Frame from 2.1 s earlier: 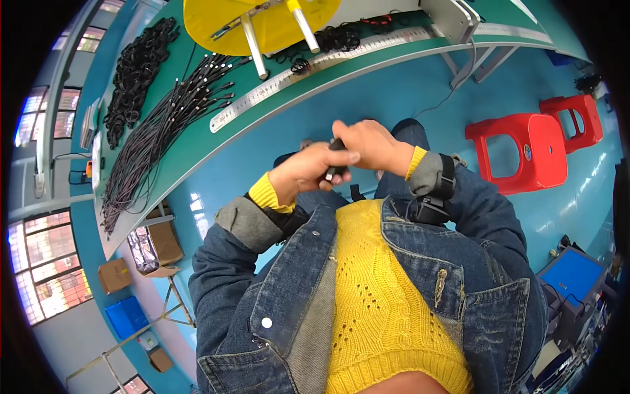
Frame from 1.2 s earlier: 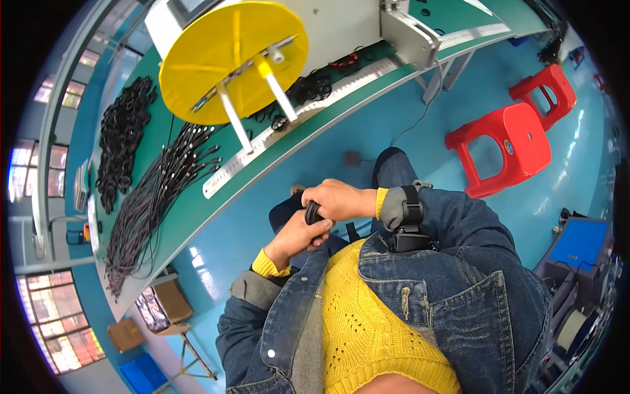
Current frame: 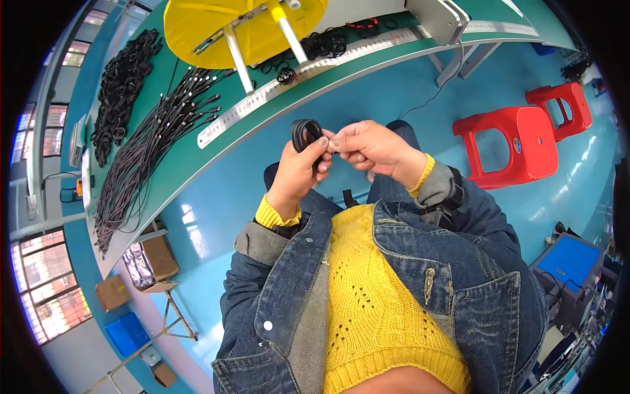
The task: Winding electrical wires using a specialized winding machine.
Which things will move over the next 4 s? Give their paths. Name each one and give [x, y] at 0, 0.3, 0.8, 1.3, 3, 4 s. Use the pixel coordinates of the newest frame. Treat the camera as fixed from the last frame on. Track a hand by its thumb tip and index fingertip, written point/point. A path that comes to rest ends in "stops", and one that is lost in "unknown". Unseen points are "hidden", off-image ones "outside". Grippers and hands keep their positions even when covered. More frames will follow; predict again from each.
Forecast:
black cable: [306, 137] [294, 146] [325, 154] [321, 167] [108, 136] hidden
small black elastic band: [330, 144] [334, 159] hidden hidden hidden hidden
left hand: [324, 138]/[329, 139] [312, 149]/[316, 152] [338, 170]/[337, 171] [324, 182]/[339, 168] [120, 144]/[117, 150] [254, 147]/[253, 135]
right hand: [334, 138]/[332, 144] [333, 151]/[328, 157] [333, 158]/[312, 130] [323, 162]/[322, 151] [338, 187]/[346, 184] [335, 116]/[323, 82]

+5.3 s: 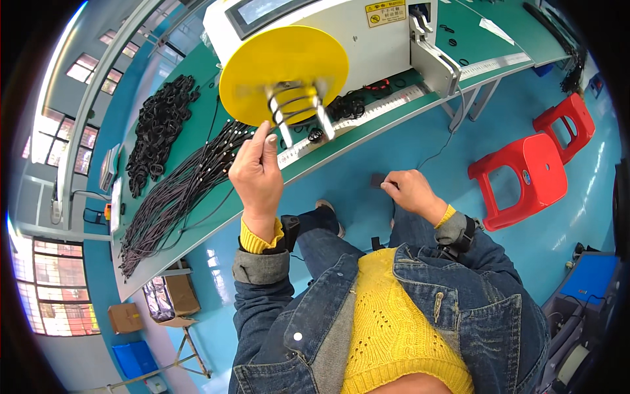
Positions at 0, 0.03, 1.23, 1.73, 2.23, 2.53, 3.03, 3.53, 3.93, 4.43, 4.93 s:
black cable: [293, 102] [292, 105] [307, 113] [313, 114] [331, 144] [345, 211] [346, 218] [351, 218] [354, 218] [339, 212] [330, 193]
left hand: [270, 136]/[263, 122] [271, 138]/[264, 123] [296, 129]/[271, 99] [308, 125]/[297, 110] [334, 165]/[322, 156] [339, 185]/[350, 188] [358, 194]/[364, 210] [360, 217]/[363, 228] [370, 227]/[370, 232] [358, 222]/[358, 218] [353, 196]/[352, 191]
right hand: [385, 185]/[388, 186] [385, 185]/[388, 185] [311, 139]/[324, 74] [314, 128]/[325, 99] [334, 152]/[346, 136] [350, 193]/[354, 181] [351, 203]/[355, 192] [348, 210]/[350, 208] [356, 214]/[358, 205] [389, 110]/[390, 105] [381, 124]/[383, 130]

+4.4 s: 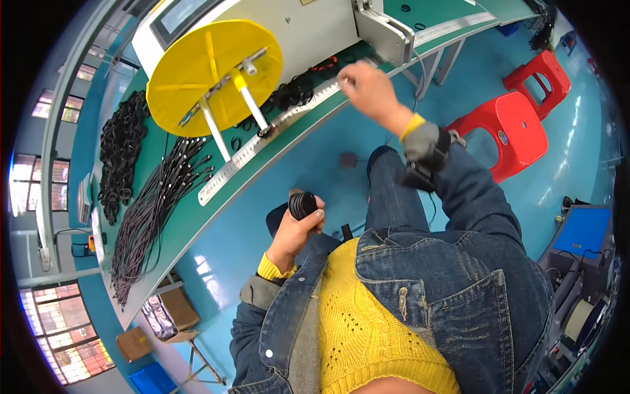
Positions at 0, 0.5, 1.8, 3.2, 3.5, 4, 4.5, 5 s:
black cable: [302, 206] [287, 189] [295, 199] hidden hidden hidden hidden hidden
black cable: hidden hidden hidden [160, 205] [132, 215] [219, 190] [223, 101] [214, 95]
small black elastic band: hidden [326, 110] [299, 184] hidden hidden hidden hidden hidden
left hand: [323, 212]/[323, 208] [312, 187]/[311, 182] [316, 204]/[307, 193] [156, 205]/[154, 205] [134, 213]/[133, 211] [192, 224]/[187, 215] [209, 119]/[206, 113] [206, 120]/[204, 115]
right hand: [339, 88]/[339, 83] [331, 105]/[334, 112] [306, 205]/[300, 190] [354, 205]/[362, 207] [353, 201]/[360, 203] [317, 155]/[301, 130] [272, 88]/[271, 80] [308, 101]/[315, 100]

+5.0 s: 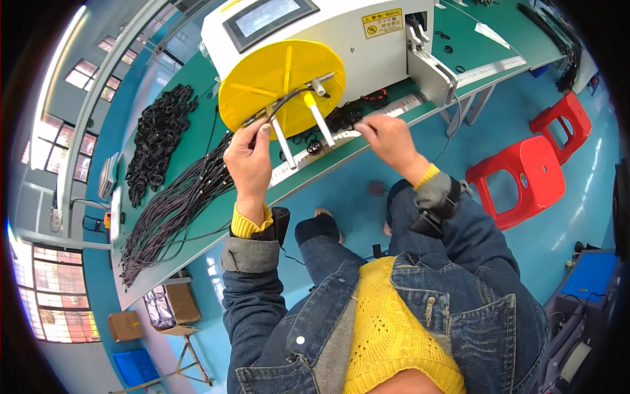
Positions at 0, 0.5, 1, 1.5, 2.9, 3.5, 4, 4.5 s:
black cable: [279, 105] [281, 115] [296, 121] [312, 121] [329, 154] [337, 219] [343, 223] [336, 214]
left hand: [268, 127]/[265, 121] [266, 144]/[261, 131] [282, 158]/[278, 142] [312, 135]/[305, 114] [326, 165]/[311, 161] [342, 207]/[358, 214] [359, 233]/[359, 234] [350, 214]/[351, 218]
right hand: [360, 128]/[365, 128] [387, 189]/[390, 189] [381, 189]/[383, 189] [323, 144]/[326, 124] [328, 166]/[334, 148] [339, 206]/[340, 202] [346, 221]/[343, 209] [383, 116]/[383, 109]

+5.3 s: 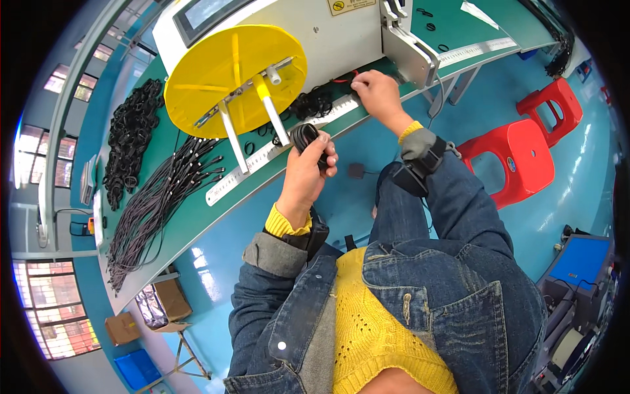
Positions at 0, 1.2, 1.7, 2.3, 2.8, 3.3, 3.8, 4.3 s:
black cable: [307, 142] [286, 127] [294, 130] [293, 182] [302, 207] [308, 205] [297, 213] [280, 200]
small black elastic band: hidden [332, 109] [322, 124] [323, 186] hidden hidden hidden hidden
small black elastic band: hidden hidden hidden hidden hidden hidden [329, 116] [305, 136]
left hand: [322, 132]/[327, 136] [301, 122]/[299, 118] [315, 127]/[316, 124] [313, 183]/[315, 183] [317, 209]/[317, 209] [323, 206]/[322, 205] [313, 210]/[313, 211] [300, 194]/[302, 195]
right hand: [353, 82]/[356, 79] [338, 103]/[339, 109] [330, 119]/[328, 125] [330, 181]/[328, 185] [454, 156]/[450, 155] [413, 122]/[409, 124] [323, 114]/[323, 114] [305, 138]/[312, 141]

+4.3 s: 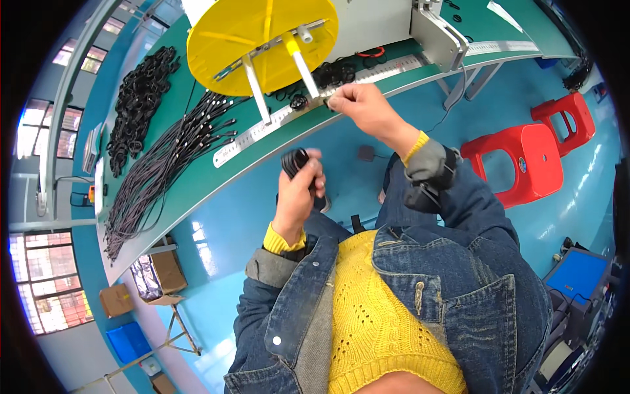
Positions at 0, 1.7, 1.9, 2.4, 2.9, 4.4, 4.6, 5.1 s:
black cable: [296, 164] [330, 173] [318, 169] [320, 176] hidden hidden hidden hidden
black cable: hidden hidden hidden hidden hidden [147, 163] [150, 175] [253, 190]
small black elastic band: [330, 102] hidden [333, 169] hidden hidden hidden hidden hidden
left hand: [319, 161]/[321, 162] [343, 185]/[322, 140] [330, 187]/[340, 153] [304, 168]/[338, 163] [349, 194]/[348, 188] [146, 166]/[145, 162] [146, 183]/[145, 175] [347, 165]/[349, 154]
right hand: [330, 105]/[336, 109] [338, 188]/[330, 167] [350, 152]/[339, 151] [334, 135]/[334, 145] [308, 184]/[329, 168] [373, 186]/[379, 191] [373, 167]/[374, 169] [396, 134]/[384, 117]

